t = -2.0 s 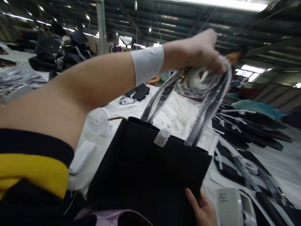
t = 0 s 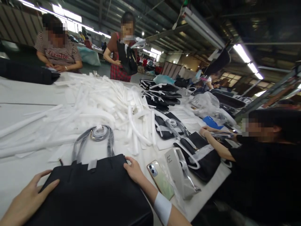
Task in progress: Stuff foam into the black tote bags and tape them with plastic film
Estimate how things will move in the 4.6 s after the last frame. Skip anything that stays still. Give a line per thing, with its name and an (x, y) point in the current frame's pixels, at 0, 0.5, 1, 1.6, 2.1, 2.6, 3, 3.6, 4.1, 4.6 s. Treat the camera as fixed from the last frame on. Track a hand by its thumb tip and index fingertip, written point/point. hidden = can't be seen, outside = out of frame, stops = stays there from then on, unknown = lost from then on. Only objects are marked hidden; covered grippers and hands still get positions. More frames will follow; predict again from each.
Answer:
black tote bag: (92, 196) (88, 200) (83, 218) (96, 204) (94, 206) (94, 203) (97, 201) (84, 203) (95, 202) (97, 202)
white foam strip: (133, 126) (133, 126) (133, 126) (133, 126) (133, 126) (132, 123) (124, 112) (73, 210) (99, 201) hidden
right hand: (123, 162)/(123, 157) (134, 171)/(133, 163) outside/(130, 208) (124, 183)/(130, 180) (101, 201)/(103, 183) (134, 139)/(134, 135) (126, 130)/(126, 126) (100, 198)/(97, 194) (118, 190)/(120, 191) (138, 191)/(148, 199)

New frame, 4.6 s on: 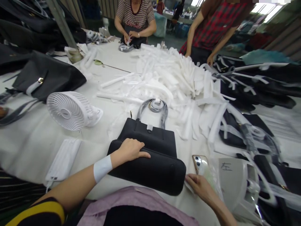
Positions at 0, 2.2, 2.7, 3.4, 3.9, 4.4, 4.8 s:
black tote bag: (148, 157) (148, 156) (147, 155) (143, 162) (142, 162) (143, 160) (144, 159)
right hand: (184, 174)/(190, 187) (155, 148)/(154, 141) (154, 143)/(154, 132) (165, 201)/(166, 214) (159, 161)/(159, 149) (159, 164)/(160, 152) (159, 165)/(161, 152)

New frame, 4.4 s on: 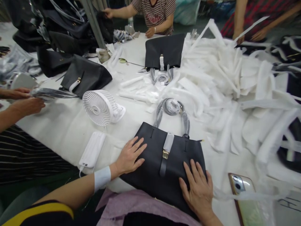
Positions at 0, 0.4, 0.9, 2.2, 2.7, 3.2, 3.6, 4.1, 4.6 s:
black tote bag: (165, 168) (165, 168) (165, 168) (165, 168) (166, 171) (179, 173) (175, 171) (168, 168) (165, 164)
white foam strip: hidden hidden hidden hidden (234, 189) (214, 179) (201, 169) (202, 182) (205, 190)
left hand: (143, 159)/(147, 145) (149, 162)/(152, 147) (167, 181)/(179, 168) (174, 177)/(178, 167) (193, 172)/(202, 165) (205, 173)/(198, 170) (202, 173)/(195, 170) (198, 192)/(200, 173) (196, 204)/(202, 180)
right hand: (182, 176)/(185, 162) (183, 177)/(186, 163) (192, 176)/(190, 163) unknown

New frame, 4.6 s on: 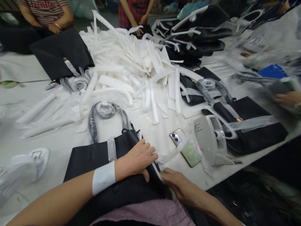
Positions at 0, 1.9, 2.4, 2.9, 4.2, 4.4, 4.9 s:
black tote bag: (113, 176) (87, 181) (107, 168) (113, 174) (113, 174) (104, 179) (106, 174)
white foam strip: hidden hidden hidden hidden (76, 157) (14, 200) (12, 187)
left hand: (153, 182)/(150, 158) (73, 182)/(67, 169) (87, 182)/(77, 172) (111, 183)/(101, 169) (50, 208)/(60, 187) (18, 216)/(43, 201) (22, 209)/outside

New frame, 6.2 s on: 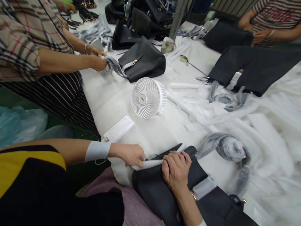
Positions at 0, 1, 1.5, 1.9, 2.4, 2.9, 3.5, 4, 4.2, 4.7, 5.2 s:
black tote bag: (188, 195) (188, 172) (188, 162) (194, 191) (192, 197) (192, 197) (188, 187) (198, 195) (192, 209) (183, 212) (181, 215)
white foam strip: (158, 161) (159, 161) (160, 161) (160, 156) (157, 159) (158, 159) (161, 154) (158, 156) stops

